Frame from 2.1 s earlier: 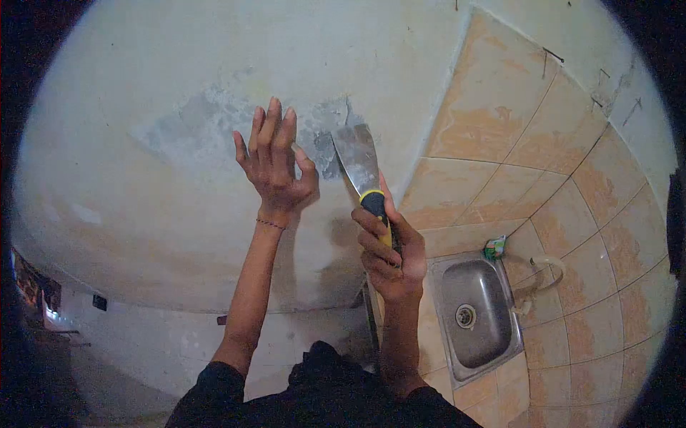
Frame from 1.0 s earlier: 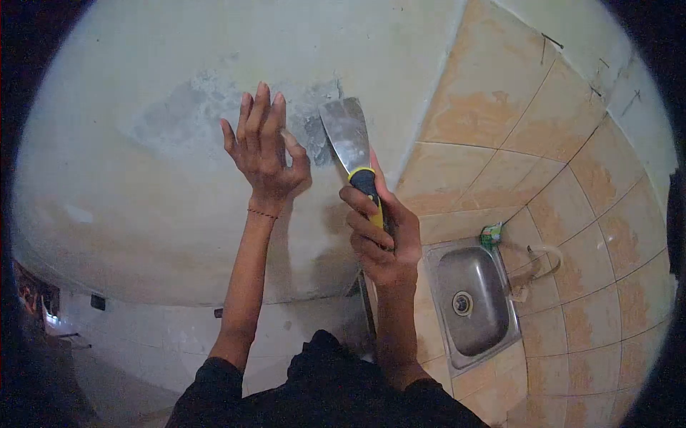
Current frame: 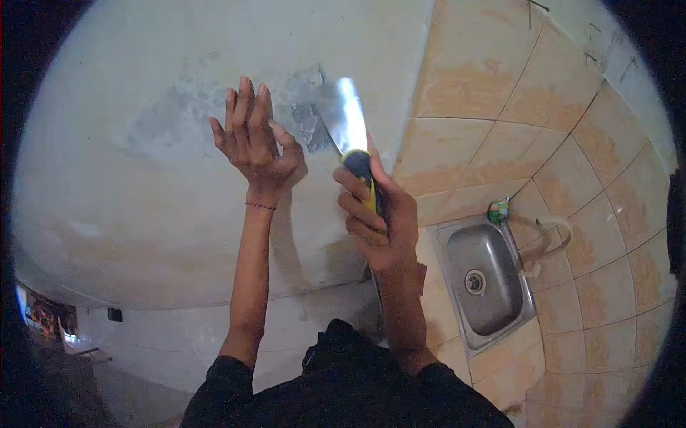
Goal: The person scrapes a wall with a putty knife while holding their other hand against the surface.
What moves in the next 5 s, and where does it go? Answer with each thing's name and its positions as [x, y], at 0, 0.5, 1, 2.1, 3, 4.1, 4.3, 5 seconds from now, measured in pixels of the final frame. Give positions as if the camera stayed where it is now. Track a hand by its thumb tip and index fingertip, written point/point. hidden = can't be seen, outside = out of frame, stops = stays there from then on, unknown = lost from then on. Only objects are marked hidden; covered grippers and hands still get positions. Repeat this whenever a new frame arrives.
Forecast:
putty knife with black and yellow handle: [355, 149] [347, 166] [350, 167] [356, 159] [355, 150] [346, 155] [346, 159] [350, 164]
right hand: [380, 161]/[358, 139] [370, 180]/[356, 147] [374, 181]/[359, 151] [381, 175]/[365, 145] [387, 167]/[360, 134] [377, 172]/[354, 147] [372, 169]/[370, 192] [374, 179]/[356, 164]

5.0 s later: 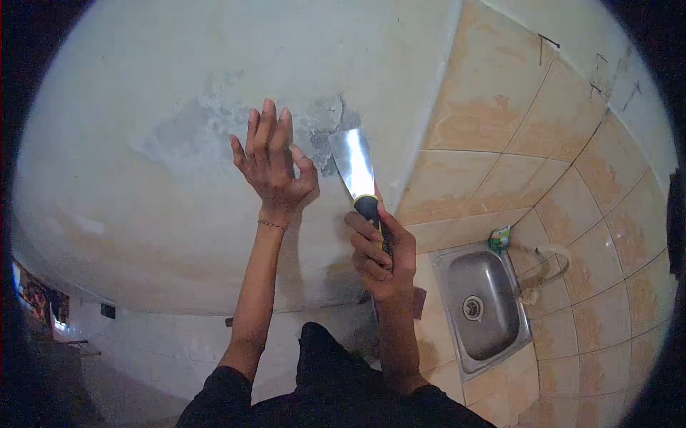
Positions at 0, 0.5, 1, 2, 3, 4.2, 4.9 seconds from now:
putty knife with black and yellow handle: [363, 193] [366, 189] [366, 187] [371, 184] stops
right hand: [385, 208]/[369, 193] [392, 205]/[373, 190] [393, 202]/[372, 186] [404, 200]/[376, 165] [400, 198]/[377, 166] stops

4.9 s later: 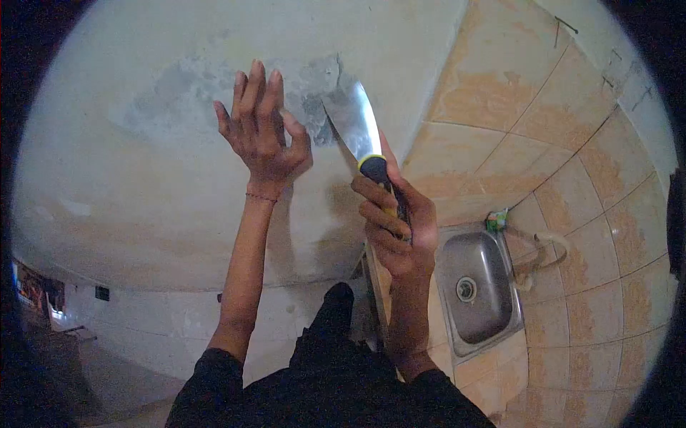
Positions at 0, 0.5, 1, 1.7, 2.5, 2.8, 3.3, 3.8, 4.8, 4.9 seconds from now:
putty knife with black and yellow handle: [370, 152] [368, 146] [380, 175] [367, 184] [359, 168] [362, 167] stops
right hand: [404, 165]/[375, 131] [405, 161]/[377, 127] [377, 209]/[373, 159] [361, 215]/[374, 166] [393, 194]/[368, 156] [390, 190]/[371, 154] [395, 182]/[380, 175] [396, 191]/[369, 161] [393, 189]/[375, 155] [392, 189]/[374, 155]

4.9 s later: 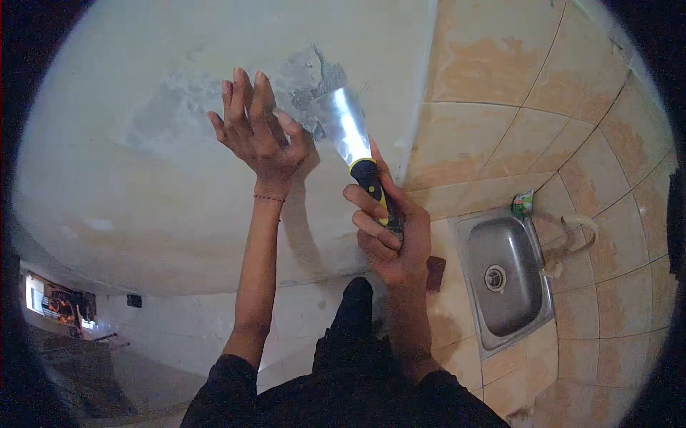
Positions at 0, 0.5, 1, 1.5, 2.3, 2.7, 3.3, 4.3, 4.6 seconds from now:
putty knife with black and yellow handle: [360, 156] [360, 157] [357, 156] [358, 159] [369, 174] [381, 164] [385, 155] [375, 155] [379, 150]
right hand: [392, 178]/[370, 145] [392, 177]/[372, 144] [391, 174]/[371, 155] [391, 175]/[364, 153] [363, 197]/[369, 177] [404, 183]/[384, 171] [405, 175]/[396, 142] [396, 171]/[388, 140] [398, 169]/[390, 137]

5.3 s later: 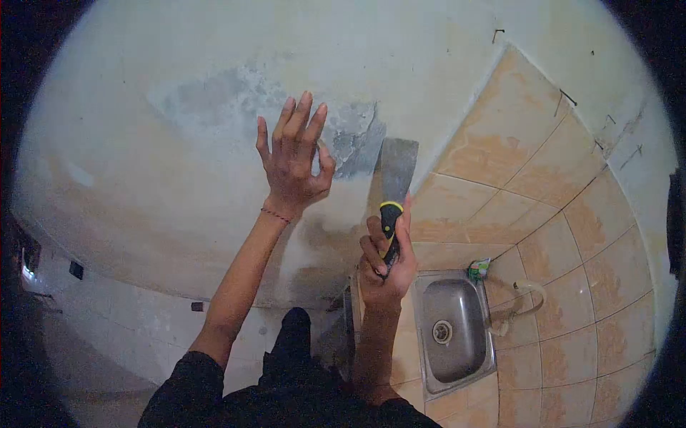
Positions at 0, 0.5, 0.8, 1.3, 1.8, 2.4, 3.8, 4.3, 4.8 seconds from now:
right hand: [406, 221]/[402, 194] [416, 216]/[411, 185] stops

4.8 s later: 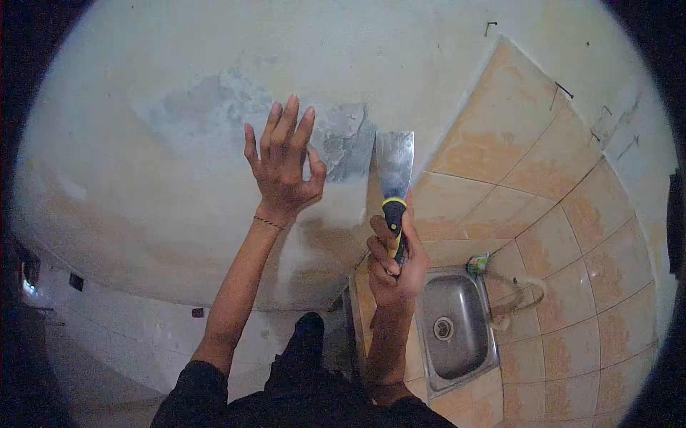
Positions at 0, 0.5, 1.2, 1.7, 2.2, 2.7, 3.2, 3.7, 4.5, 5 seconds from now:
putty knife with black and yellow handle: [394, 196] [392, 200] [393, 194] [392, 194] [384, 195] [382, 254] [381, 236] [367, 215] [374, 210] [373, 212]
right hand: [413, 215]/[401, 186] [409, 218]/[400, 189] [408, 214]/[405, 186] [407, 212]/[404, 183] [397, 213]/[389, 210] [399, 267]/[380, 259] [396, 252]/[382, 234] [384, 232]/[373, 209] [392, 227]/[386, 234] [393, 229]/[385, 235]

